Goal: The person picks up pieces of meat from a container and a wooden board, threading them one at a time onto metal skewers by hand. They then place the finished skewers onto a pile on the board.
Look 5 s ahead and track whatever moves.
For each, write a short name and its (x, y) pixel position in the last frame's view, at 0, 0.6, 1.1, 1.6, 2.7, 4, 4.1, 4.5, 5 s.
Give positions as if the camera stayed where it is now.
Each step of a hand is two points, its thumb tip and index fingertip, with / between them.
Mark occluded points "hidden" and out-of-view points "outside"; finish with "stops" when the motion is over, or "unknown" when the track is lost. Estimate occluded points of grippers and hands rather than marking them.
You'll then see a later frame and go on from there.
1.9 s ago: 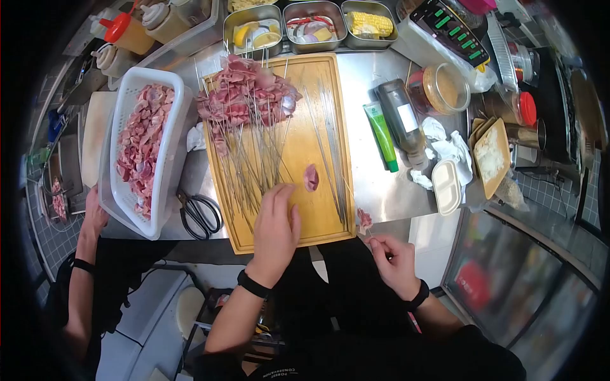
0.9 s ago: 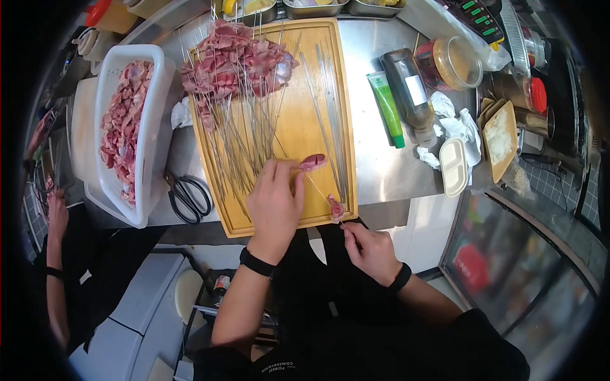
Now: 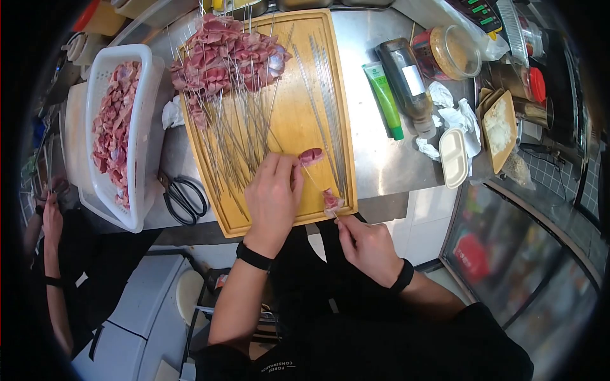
thin metal skewer: (327, 201) (341, 179) (312, 194) (310, 200) (319, 195) stops
thin metal skewer: (314, 109) (314, 109) (314, 109) (312, 100) (316, 108) (339, 191) (340, 192) (342, 196) (333, 191)
pink meat piece with white fat: (332, 202) (341, 170) (308, 151) (305, 152) (305, 154) (311, 149) (313, 148) (315, 150) (309, 147)
dark red meat slice: (311, 156) (334, 153) (297, 131) stops
left hand: (294, 169)/(293, 165) (283, 181)/(280, 168) (299, 167)/(302, 145) (300, 172)/(305, 156) (277, 189)/(266, 167) (313, 160)/(311, 156) (315, 158)/(312, 154) (314, 157)/(311, 150) (311, 168)/(312, 161)
right hand: (342, 227)/(340, 224) (347, 189)/(342, 187) (324, 178)/(326, 171) (327, 127)/(332, 131) (328, 127)/(333, 131) (358, 232)/(355, 227) (357, 232)/(354, 228) (356, 237)/(355, 233) (343, 226)/(343, 223)

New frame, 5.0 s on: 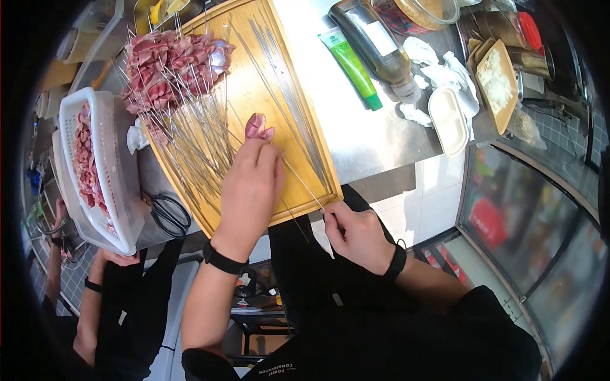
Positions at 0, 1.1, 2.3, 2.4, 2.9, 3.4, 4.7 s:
thin metal skewer: (284, 204) (284, 204) (284, 204) (284, 204) (284, 204) (285, 170) (153, 219)
thin metal skewer: (302, 184) (301, 180) (298, 172) (299, 172) (297, 166) (285, 153) (179, 200)
pink meat piece with white fat: (270, 139) (272, 150) (271, 150) (271, 150) (271, 150) (266, 140) (173, 173)
dark red meat slice: (254, 126) (256, 123) (253, 127) (253, 127) (253, 128) (253, 127) (180, 145)
left hand: (278, 161)/(276, 153) (265, 144)/(261, 137) (253, 127)/(248, 124) (253, 128)/(248, 124) (252, 129)/(249, 122) (251, 130)/(248, 126) (149, 146)/(164, 128)
right hand: (328, 217)/(327, 214) (331, 211)/(331, 210) (324, 206)/(327, 205) (323, 202)/(324, 201) (327, 197)/(326, 194) (303, 174)/(307, 174) (204, 206)/(201, 201)

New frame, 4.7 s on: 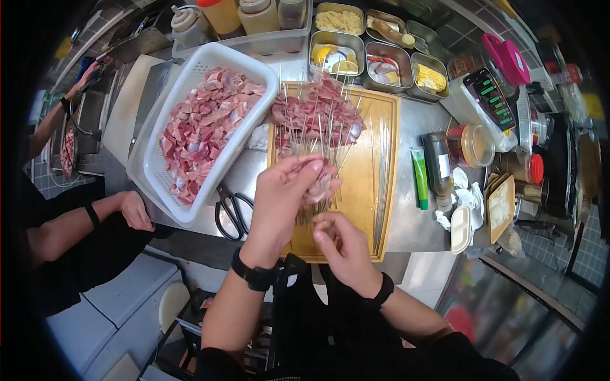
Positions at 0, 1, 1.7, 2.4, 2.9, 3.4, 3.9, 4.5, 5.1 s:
thin metal skewer: hidden hidden (381, 189) (401, 208) (401, 231) (409, 247) (391, 270) (408, 252) (364, 262)
pink meat piece: hidden hidden hidden (169, 170) (183, 185) (359, 215) (359, 223) (359, 229) (355, 228)
left hand: (315, 162)/(320, 156) (185, 177)/(177, 162) (166, 171)/(161, 167) (169, 177)/(167, 168) (187, 192)/(186, 189) (351, 230)/(359, 222) (352, 234)/(359, 224) (353, 233)/(357, 224) (341, 233)/(341, 227)
right hand: (319, 225)/(316, 220) (376, 200)/(384, 194) (380, 192)/(384, 194) (399, 209)/(402, 211) (400, 226)/(404, 225) (409, 243)/(412, 243) (389, 264)/(394, 261) (405, 257)/(409, 255) (377, 288)/(376, 271)

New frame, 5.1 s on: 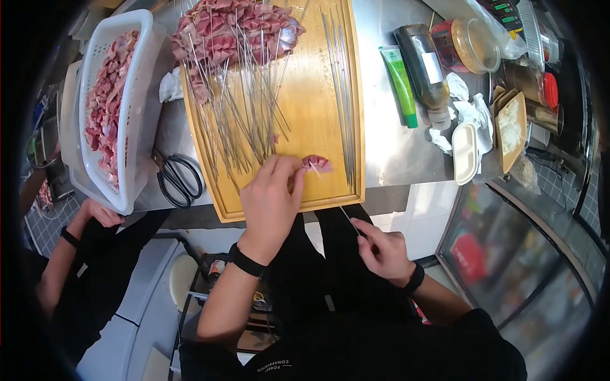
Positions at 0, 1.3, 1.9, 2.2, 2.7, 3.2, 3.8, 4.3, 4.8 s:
thin metal skewer: (340, 206) (323, 206) (325, 200) (328, 200) (321, 210) (321, 211) (318, 207) (339, 194) (379, 178)
pink meat piece: (316, 164) (323, 160) (325, 160) (324, 161) (311, 159) (311, 157) (312, 160) (317, 163) (368, 142)
left hand: (299, 174)/(296, 166) (308, 168)/(308, 163) (309, 174)/(304, 166) (314, 169)/(310, 154) (304, 154)/(314, 157) (300, 152)/(312, 153) (300, 155)/(314, 156) (295, 172)/(304, 165) (110, 141)/(104, 131)
right hand: (361, 238)/(356, 218) (336, 240)/(335, 220) (336, 232)/(335, 213) (340, 233)/(338, 214) (339, 239)/(333, 219) (337, 244)/(334, 223) (334, 240)/(331, 219) (338, 212)/(337, 189) (377, 194)/(377, 169)

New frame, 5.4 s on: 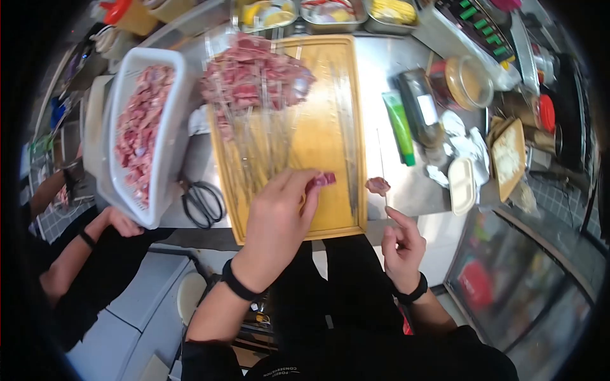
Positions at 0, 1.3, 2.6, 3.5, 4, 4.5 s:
thin metal skewer: (390, 217) (340, 230) (333, 230) (322, 205) (325, 207) (329, 223)
pink meat piece: (377, 186) (342, 224) (337, 221) (335, 214) (332, 212) (328, 202)
left hand: (315, 188)/(315, 175) (312, 189)/(308, 188) (310, 190)/(311, 187) (310, 187)/(309, 185) (308, 193)/(300, 172) (317, 183)/(330, 180)
right hand: (386, 229)/(387, 210) (355, 261)/(351, 245) (342, 257)/(340, 241) (338, 239)/(334, 223) (340, 241)/(338, 227) (334, 244)/(330, 238)

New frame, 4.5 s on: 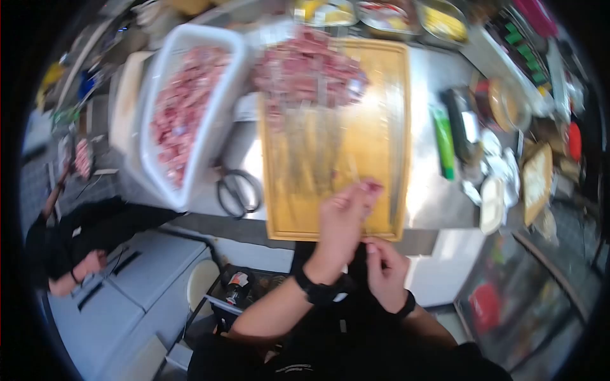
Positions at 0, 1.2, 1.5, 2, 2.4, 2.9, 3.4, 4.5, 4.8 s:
thin metal skewer: (367, 227) (410, 212) (407, 212) (411, 216) (413, 222) (411, 227) (412, 226) (402, 236) (404, 236)
pink meat piece: (368, 206) (404, 189) (401, 190) (410, 192) (411, 200) (410, 202) (409, 202) (398, 215) (401, 214)
pink meat strip: (371, 188) (404, 175) (400, 176) (408, 177) (410, 187) (409, 189) (409, 188) (395, 205) (399, 202)
small red meat slice: hidden hidden (184, 146) (341, 196) (362, 172) (364, 187) (366, 191) (368, 189) (370, 186)
left hand: (363, 185)/(374, 184) (186, 155)/(184, 146) (186, 149)/(185, 142) (336, 201)/(341, 195) (354, 186)/(359, 178) (354, 203)/(355, 186) (364, 198)/(362, 190) (353, 192)/(348, 176) (361, 193)/(367, 189)
right hand: (369, 248)/(366, 242) (408, 228)/(402, 223) (407, 230)/(401, 225) (412, 232)/(409, 226) (412, 238)/(410, 232) (411, 240)/(409, 234) (411, 238)/(409, 232) (406, 249)/(402, 243) (407, 249)/(403, 243)

